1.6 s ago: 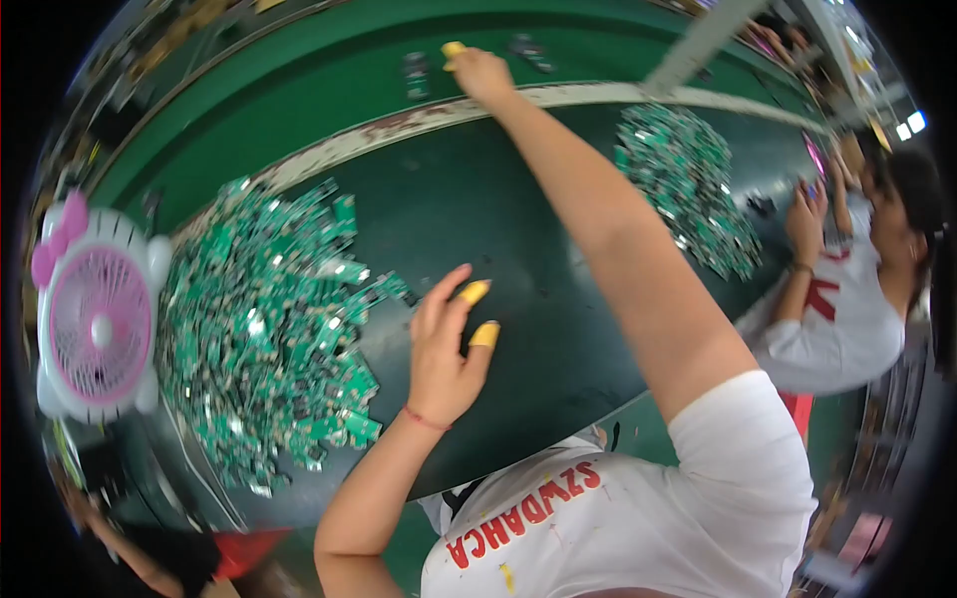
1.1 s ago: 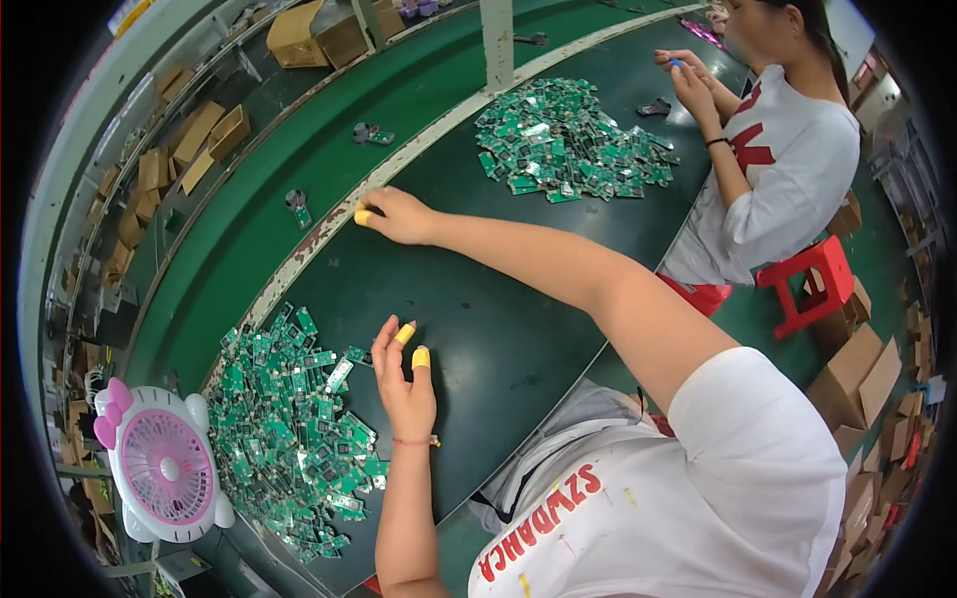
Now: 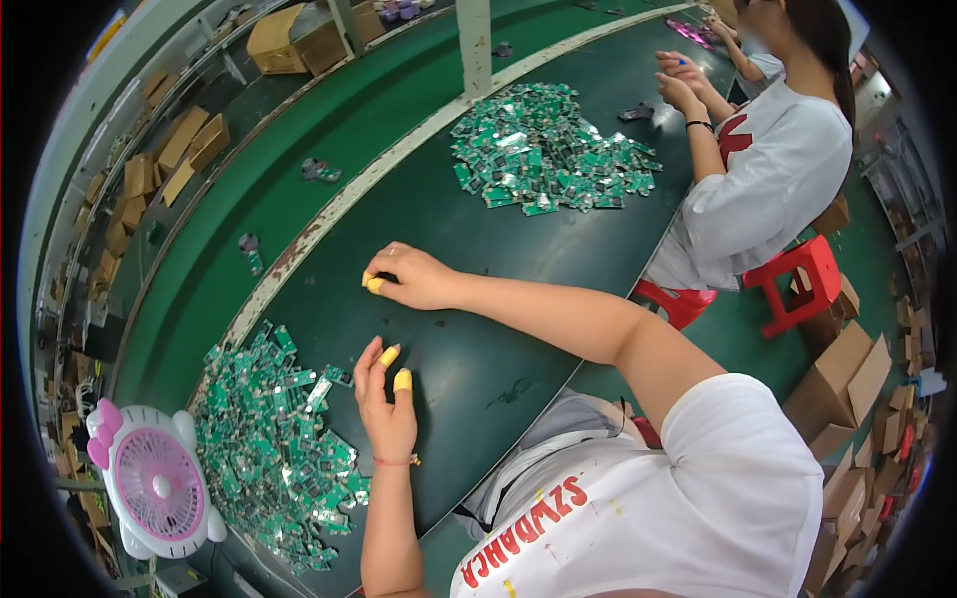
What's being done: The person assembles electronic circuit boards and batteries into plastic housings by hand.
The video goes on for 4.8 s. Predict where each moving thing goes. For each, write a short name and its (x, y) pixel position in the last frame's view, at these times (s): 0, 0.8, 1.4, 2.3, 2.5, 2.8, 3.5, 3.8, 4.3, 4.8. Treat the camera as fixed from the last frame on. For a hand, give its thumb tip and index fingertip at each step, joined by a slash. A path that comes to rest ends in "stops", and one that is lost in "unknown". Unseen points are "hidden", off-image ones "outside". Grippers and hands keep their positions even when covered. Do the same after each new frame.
grey and magenta mini fan housing: (502, 49) (502, 49) (502, 49) (502, 49) (502, 49) (424, 80) (334, 297) (390, 382) (387, 405) (369, 400)
small green circuit board: (338, 375) (338, 375) (338, 375) (338, 375) (338, 375) (338, 375) (338, 375) (346, 371) stops
left hand: (402, 377)/(395, 353) (399, 373)/(379, 342) (410, 373)/(419, 360) (412, 378)/(418, 366) (427, 378)/(429, 363) (430, 379)/(427, 363) (376, 380)/(366, 356) (333, 378)/(338, 358) (353, 372)/(347, 357) (353, 380)/(341, 363)
right hand: (377, 287)/(372, 279) (449, 156)/(428, 153) (386, 288)/(384, 285) (361, 208)/(349, 211) (395, 108)/(388, 98) (438, 85)/(432, 66) (382, 247)/(356, 244) (431, 340)/(399, 343) (410, 348)/(390, 348) (380, 365)/(368, 366)

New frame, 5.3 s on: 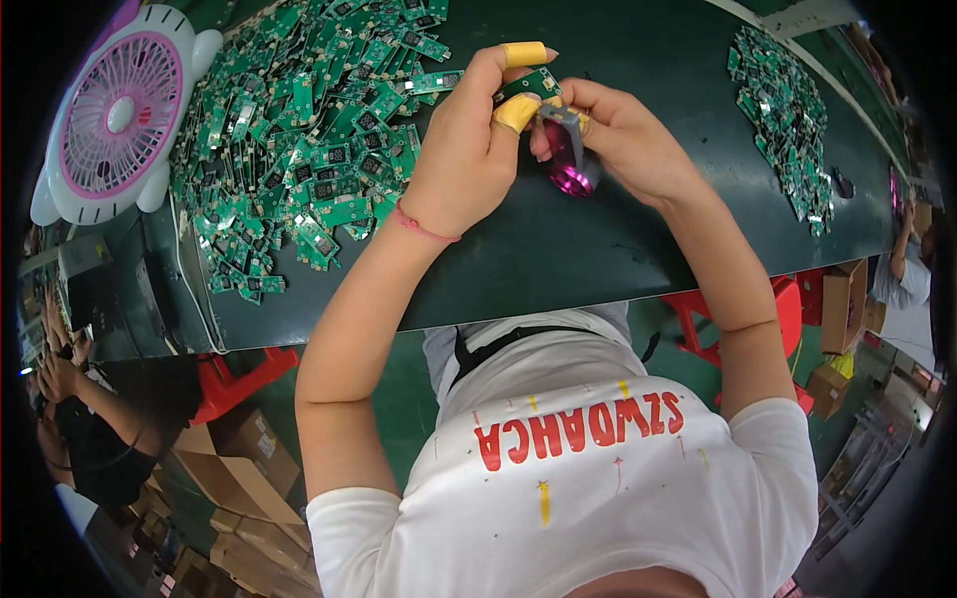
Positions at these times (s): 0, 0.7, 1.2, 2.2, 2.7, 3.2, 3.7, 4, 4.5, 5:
grey and magenta mini fan housing: (568, 151) (599, 146) (603, 149) (626, 173) (589, 142) (562, 149) (551, 131) (548, 114) (548, 102) (500, 72)
small green circuit board: (529, 87) (538, 95) (529, 91) (568, 118) (572, 65) (566, 49) (582, 124) (557, 136) (551, 133) (499, 142)
left hand: (517, 103)/(536, 55) (544, 111)/(556, 79) (523, 106)/(541, 79) (529, 135)/(573, 86) (543, 107)/(579, 141) (538, 94)/(564, 72) (543, 100)/(529, 35) (531, 87)/(521, 29) (521, 87)/(516, 28) (511, 104)/(428, 41)
right hand: (554, 119)/(532, 120) (583, 114)/(559, 114) (589, 115)/(568, 112) (591, 112)/(562, 129) (586, 115)/(584, 96) (583, 74)/(567, 61) (586, 128)/(566, 73) (558, 127)/(555, 91) (556, 136)/(553, 93) (498, 137)/(491, 140)

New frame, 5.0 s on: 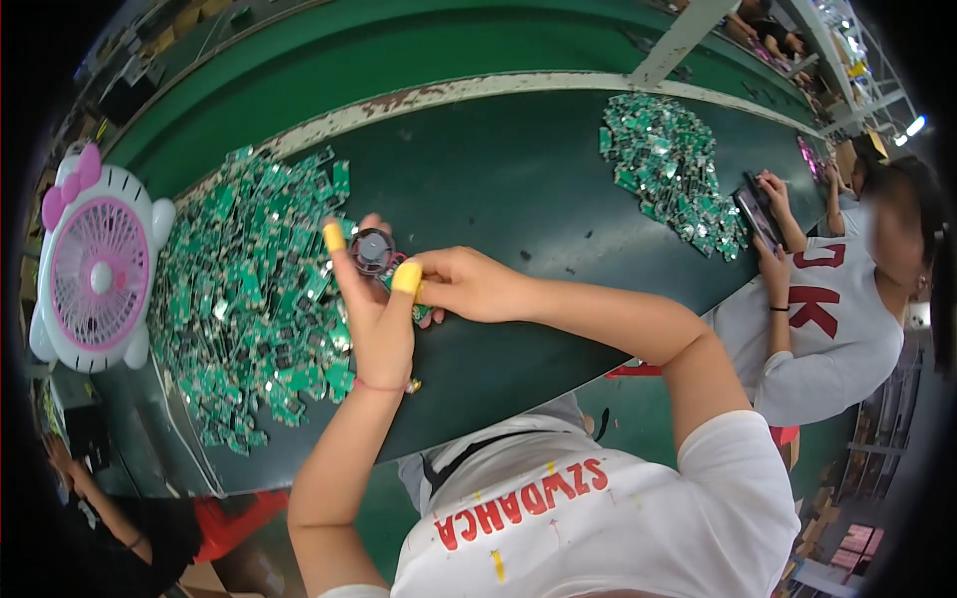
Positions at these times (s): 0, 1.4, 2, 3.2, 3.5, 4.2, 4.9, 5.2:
grey and magenta mini fan housing: (680, 72) (515, 62) (462, 310) (493, 281) (475, 300) (505, 307) (494, 287) (478, 303)
small green circuit board: hidden hidden hidden (419, 247) (421, 245) (450, 265) (444, 246) (449, 251)
left hand: (408, 267)/(335, 223) (496, 307)/(484, 248) (352, 164)/(352, 149) (413, 271)/(433, 222) (423, 282)/(444, 240) (420, 278)/(450, 226) (437, 273)/(429, 204) (422, 250)/(469, 243)
right hand: (407, 294)/(404, 295) (523, 66)/(511, 47) (483, 292)/(465, 289) (462, 252)/(446, 259) (460, 271)/(450, 274) (471, 272)/(455, 286) (464, 263)/(449, 271) (463, 284)/(471, 273)

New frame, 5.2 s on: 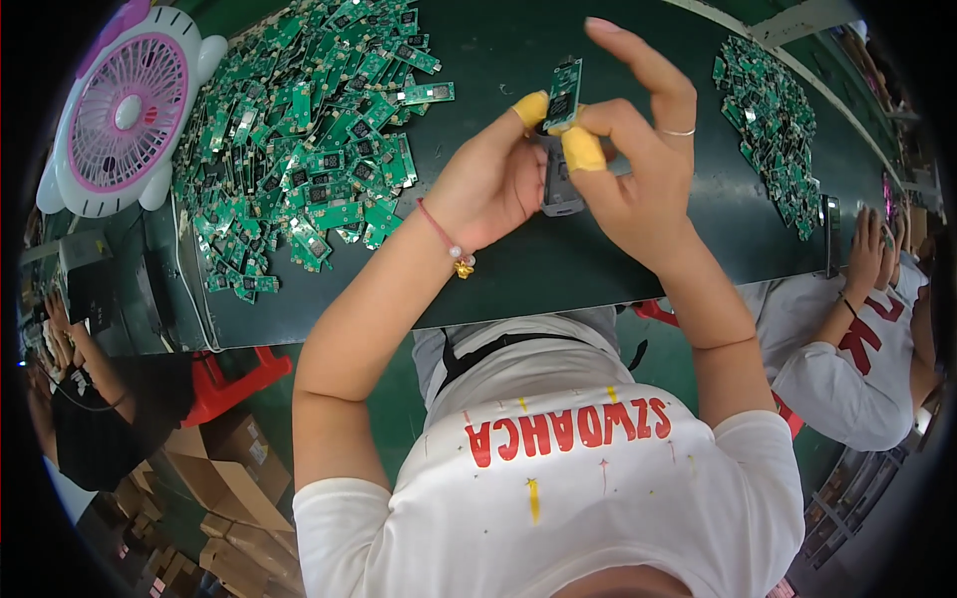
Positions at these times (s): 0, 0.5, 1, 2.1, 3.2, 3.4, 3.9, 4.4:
grey and magenta mini fan housing: (559, 179) (549, 135) (549, 102) (483, 107) hidden hidden hidden hidden
small green circuit board: (564, 94) (575, 61) (561, 141) (508, 167) hidden hidden hidden hidden
grey and magenta mini fan housing: hidden hidden hidden outside outside (547, 73) (557, 152) (582, 167)
small green circuit board: hidden hidden hidden hidden (431, 98) (448, 92) (504, 71) (542, 93)
left hand: (519, 99)/(574, 107) (556, 118)/(547, 63) (539, 103)/(540, 38) (518, 99)/(439, 31) (572, 179)/(581, 112) (437, 105)/(447, 79) (497, 98)/(510, 72) (520, 120)/(546, 82)
right hand: (568, 137)/(584, 124) (596, 104)/(591, 81) (566, 135)/(560, 97) (509, 142)/(509, 138) outside (575, 88)/(566, 79) (569, 116)/(548, 107) (565, 118)/(541, 118)

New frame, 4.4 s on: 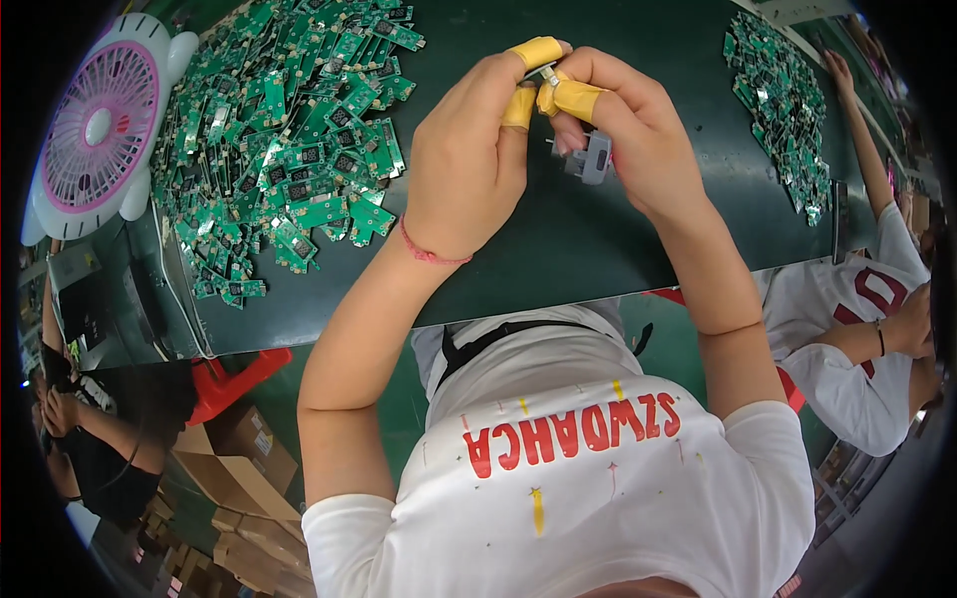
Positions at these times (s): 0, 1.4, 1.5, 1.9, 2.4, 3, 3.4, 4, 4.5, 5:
grey and magenta mini fan housing: (591, 158) (556, 140) (538, 123) (513, 101) (508, 83) (492, 54) outside hidden hidden hidden
small green circuit board: (541, 70) (556, 56) (565, 23) (567, 107) (528, 118) (496, 128) outside hidden hidden hidden
grey and magenta mini fan housing: hidden hidden hidden hidden hidden outside outside outside (562, 103) (562, 130)
left hand: (516, 101)/(545, 58) (523, 77)/(543, 47) (528, 75)/(535, 40) (518, 78)/(500, 20) (490, 67)/(477, 12) (511, 90)/(442, 19) (553, 128)/(509, 50) (569, 143)/(542, 67) (447, 62)/(468, 36) (424, 25)/outside
right hand: (567, 98)/(540, 99) (565, 84)/(569, 79) (603, 52)/(575, 28) (576, 106)/(557, 52) (538, 114)/(532, 73) (499, 133)/(501, 122) outside outside (596, 111)/(576, 97) (580, 112)/(568, 90)

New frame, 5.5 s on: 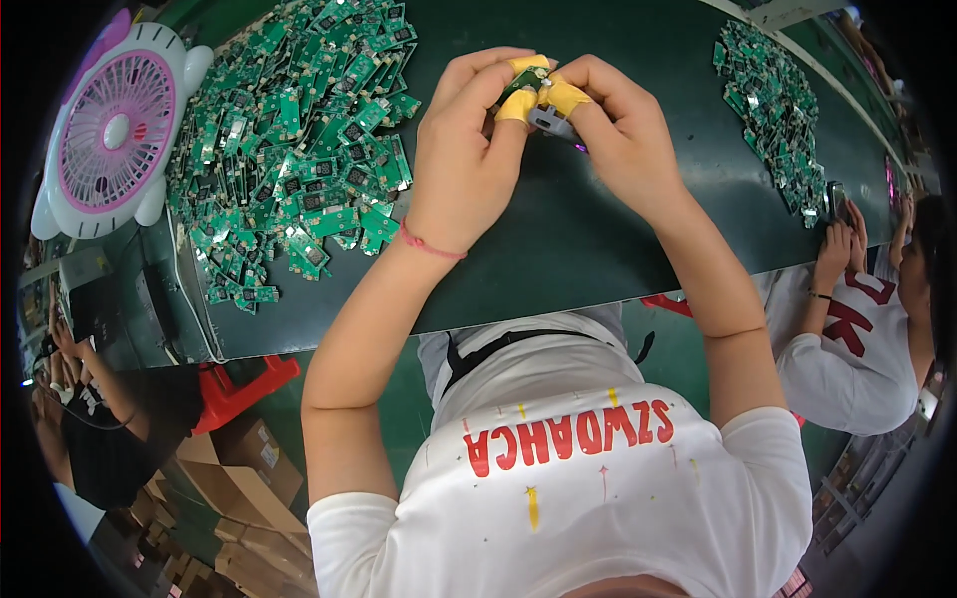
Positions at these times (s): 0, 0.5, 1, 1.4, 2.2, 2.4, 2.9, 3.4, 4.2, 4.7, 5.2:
grey and magenta mini fan housing: (556, 124) (593, 156) (598, 163) (604, 165) (545, 157) (563, 127) (533, 102) (526, 91) outside hidden hidden
small green circuit board: (525, 84) (551, 85) (555, 86) (560, 97) (527, 109) (554, 37) (554, 129) (543, 129) outside hidden hidden
grey and magenta mini fan housing: hidden hidden hidden hidden hidden hidden hidden hidden outside outside (557, 103)
left hand: (515, 101)/(537, 67) (517, 112)/(550, 69) (531, 124)/(559, 79) (524, 122)/(564, 78) (517, 95)/(561, 89) (547, 101)/(551, 65) (527, 101)/(506, 39) (502, 76)/(497, 33) (541, 118)/(497, 56) (565, 128)/(537, 66) (482, 85)/(487, 67)
right hand: (558, 100)/(547, 91) (575, 100)/(549, 110) (585, 86)/(552, 109) (593, 91)/(555, 113) (575, 138)/(553, 122) (601, 78)/(570, 49) (559, 114)/(550, 83) (550, 115)/(543, 78) outside outside (590, 115)/(585, 101)

